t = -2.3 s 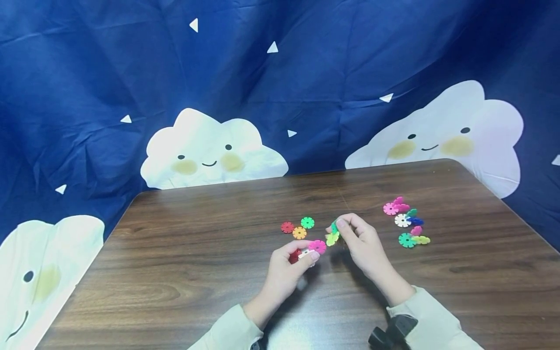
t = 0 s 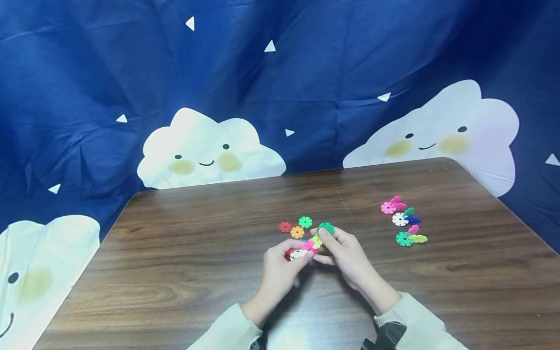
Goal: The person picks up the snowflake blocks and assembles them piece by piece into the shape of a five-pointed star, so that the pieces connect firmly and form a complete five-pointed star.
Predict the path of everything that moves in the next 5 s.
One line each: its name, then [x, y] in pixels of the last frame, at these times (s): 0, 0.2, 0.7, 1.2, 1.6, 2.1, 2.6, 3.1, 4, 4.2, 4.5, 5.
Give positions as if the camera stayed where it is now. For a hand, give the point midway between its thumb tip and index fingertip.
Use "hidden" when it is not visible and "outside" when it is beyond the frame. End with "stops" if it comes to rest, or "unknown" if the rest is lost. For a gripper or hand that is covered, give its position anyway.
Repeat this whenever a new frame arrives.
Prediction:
pink, white and red snowflake block assembly: [301, 252] [301, 250] [298, 241] [302, 239] [309, 240] [314, 255] [311, 261] [309, 262] stops
green and yellow snowflake block cluster: [322, 234] [322, 231] [309, 214] [305, 210] [304, 213] [296, 230] [289, 238] stops
left hand: [317, 250] [316, 247] [313, 238] [314, 233] [314, 235] [305, 232] [306, 232] [302, 233] stops
right hand: [320, 232] [322, 228] [326, 225] [322, 226] [325, 224] [322, 233] [315, 239] [320, 234] [319, 218] [315, 218] [311, 217] [311, 220]

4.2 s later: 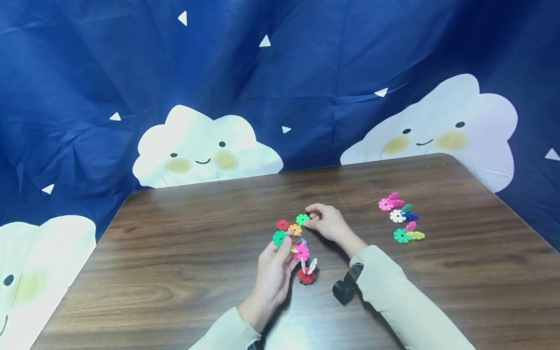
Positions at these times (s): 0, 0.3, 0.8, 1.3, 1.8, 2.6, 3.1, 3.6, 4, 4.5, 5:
light green snowflake block: [302, 220] [303, 219] [303, 220] [308, 222] [315, 230] [310, 241] [308, 240] [307, 240] [307, 239] [305, 238] [303, 238]
right hand: [312, 216] [309, 215] [308, 218] [316, 219] [323, 227] [319, 239] [315, 236] [315, 234] [313, 233] [315, 232] [330, 233]

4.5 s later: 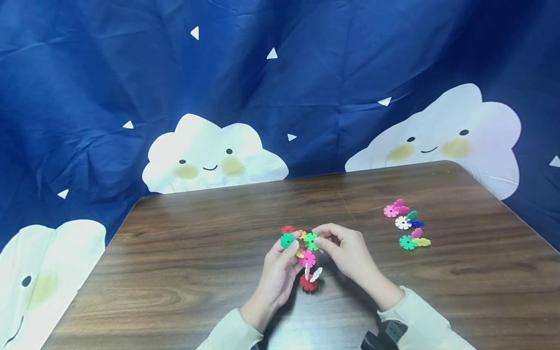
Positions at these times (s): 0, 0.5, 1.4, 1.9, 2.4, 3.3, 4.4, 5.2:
pink, white and red snowflake block assembly: [309, 271] [312, 272] [310, 268] [310, 269] [312, 270] [314, 271] [318, 273] [320, 274]
green, pink and yellow snowflake block cluster: [413, 240] [413, 240] [413, 240] [409, 240] [413, 239] [401, 235] [336, 228] [333, 229]
left hand: [306, 237] [307, 242] [303, 240] [303, 240] [305, 242] [308, 243] [314, 245] [316, 246]
right hand: [321, 237] [336, 238] [409, 238] [410, 239] [418, 239] [401, 233] [342, 223] [338, 226]

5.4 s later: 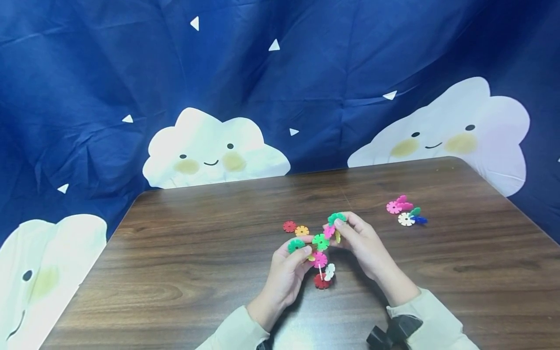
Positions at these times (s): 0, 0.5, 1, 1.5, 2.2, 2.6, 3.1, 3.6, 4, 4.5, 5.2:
pink, white and red snowflake block assembly: [322, 271] [323, 272] [325, 273] [323, 271] [321, 263] [321, 262] [325, 264] [336, 267] [340, 275] [333, 277] [327, 276]
green and yellow snowflake block cluster: [298, 248] [298, 249] [299, 249] [298, 247] [293, 241] [295, 241] [296, 243] [305, 260] [309, 278] [305, 279] [296, 281]
light green snowflake block: [321, 242] [320, 242] [320, 243] [321, 241] [313, 232] [314, 232] [315, 232] [316, 239] [312, 256] [307, 257] [297, 259]
green, pink and yellow snowflake block cluster: [335, 227] [333, 226] [334, 227] [332, 225] [323, 214] [325, 214] [323, 215] [315, 219] [305, 235] [300, 237] [289, 240]
left hand: [319, 243] [319, 243] [320, 244] [319, 241] [311, 235] [313, 235] [313, 237] [307, 232] [313, 233] [310, 237] [298, 240]
right hand: [338, 222] [331, 226] [331, 227] [332, 226] [326, 236] [325, 239] [326, 239] [328, 245] [326, 259] [321, 259] [328, 243]

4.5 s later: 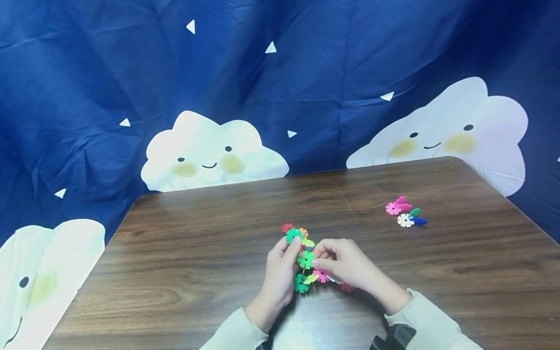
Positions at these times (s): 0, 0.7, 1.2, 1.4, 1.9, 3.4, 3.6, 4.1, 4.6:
pink, white and red snowflake block assembly: [333, 280] [326, 278] [321, 278] [319, 279] [320, 279] [326, 272] [326, 272] [327, 272] [323, 269]
green and yellow snowflake block cluster: [304, 282] [295, 284] [291, 285] [289, 285] [291, 285] [298, 281] stops
light green snowflake block: [306, 260] [296, 262] [291, 262] [289, 262] [290, 263] [298, 258] stops
green, pink and yellow snowflake block cluster: [298, 239] [287, 242] [281, 242] [280, 243] [280, 243] [288, 241] stops
left hand: [308, 239] [297, 243] [291, 240] [290, 240] [291, 240] [298, 240] stops
right hand: [320, 262] [327, 246] [314, 246] [313, 246] [318, 246] stops

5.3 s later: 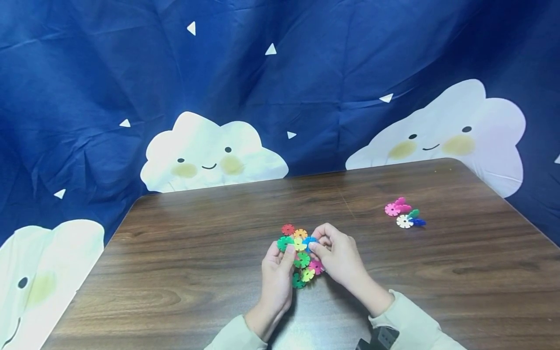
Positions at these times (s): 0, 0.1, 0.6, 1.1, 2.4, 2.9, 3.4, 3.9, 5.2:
pink, white and red snowflake block assembly: [318, 267] [318, 267] [325, 273] [327, 272] [327, 274] [327, 274] [329, 275] [330, 277] [333, 277]
white, green and dark blue snowflake block cluster: [410, 220] [410, 220] [410, 220] [410, 220] [412, 220] [412, 221] [401, 222] [369, 228] [338, 233]
right hand: [318, 243] [318, 243] [317, 243] [351, 230] [411, 216] [413, 217] [399, 215] [366, 220] [334, 227]

